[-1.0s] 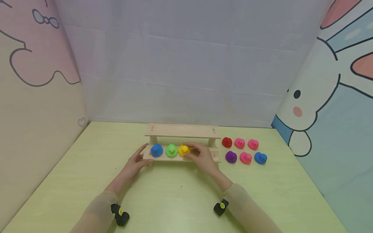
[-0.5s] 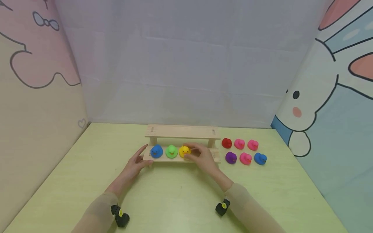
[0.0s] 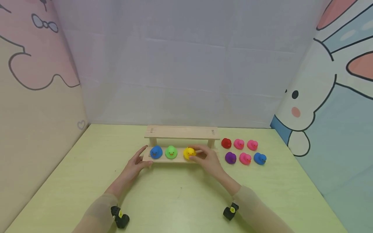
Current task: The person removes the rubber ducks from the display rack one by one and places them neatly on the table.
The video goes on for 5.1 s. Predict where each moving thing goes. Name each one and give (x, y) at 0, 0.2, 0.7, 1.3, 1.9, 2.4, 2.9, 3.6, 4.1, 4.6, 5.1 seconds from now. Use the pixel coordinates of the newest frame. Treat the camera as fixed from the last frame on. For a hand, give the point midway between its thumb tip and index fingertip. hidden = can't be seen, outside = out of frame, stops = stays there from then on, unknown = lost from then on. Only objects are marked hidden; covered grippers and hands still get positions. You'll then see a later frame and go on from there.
yellow rubber duck: (189, 153) (192, 155) (201, 160) (217, 166) (232, 172) (234, 176) (236, 178) stops
right hand: (188, 152) (191, 154) (201, 159) (216, 164) (231, 169) (233, 173) (236, 177) (236, 177) (237, 176) (239, 169) (237, 159)

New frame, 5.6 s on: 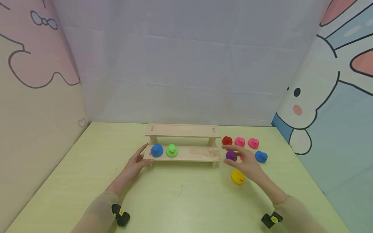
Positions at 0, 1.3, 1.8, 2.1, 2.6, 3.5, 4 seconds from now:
right hand: (222, 153) (181, 146) (172, 146) stops

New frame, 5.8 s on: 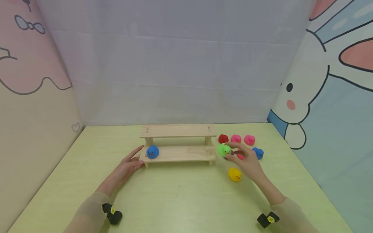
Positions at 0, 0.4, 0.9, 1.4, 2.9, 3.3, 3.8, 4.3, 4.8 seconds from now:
green rubber duck: (224, 150) (240, 155) (249, 164) (251, 171) stops
right hand: (225, 149) (241, 154) (249, 163) (251, 169) (252, 171) (253, 169) (237, 158) (203, 153) (177, 149)

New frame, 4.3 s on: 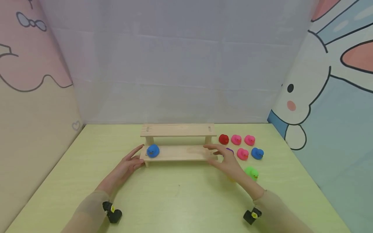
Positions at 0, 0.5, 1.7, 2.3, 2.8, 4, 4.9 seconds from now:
blue rubber duck: (153, 151) (153, 151) (153, 151) (153, 151) (154, 150) (175, 157) (206, 165)
right hand: (204, 153) (177, 148) (149, 149) (149, 150) (150, 149) (171, 158) (203, 165)

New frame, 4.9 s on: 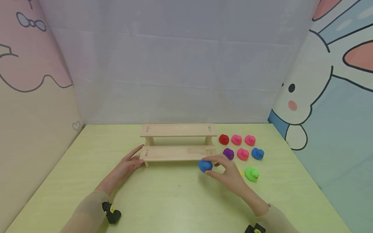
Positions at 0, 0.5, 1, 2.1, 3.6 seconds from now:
blue rubber duck: (206, 166) (230, 162) (251, 158) (270, 165) (268, 173)
right hand: (203, 165) (229, 162) (250, 158) (270, 163) (267, 172)

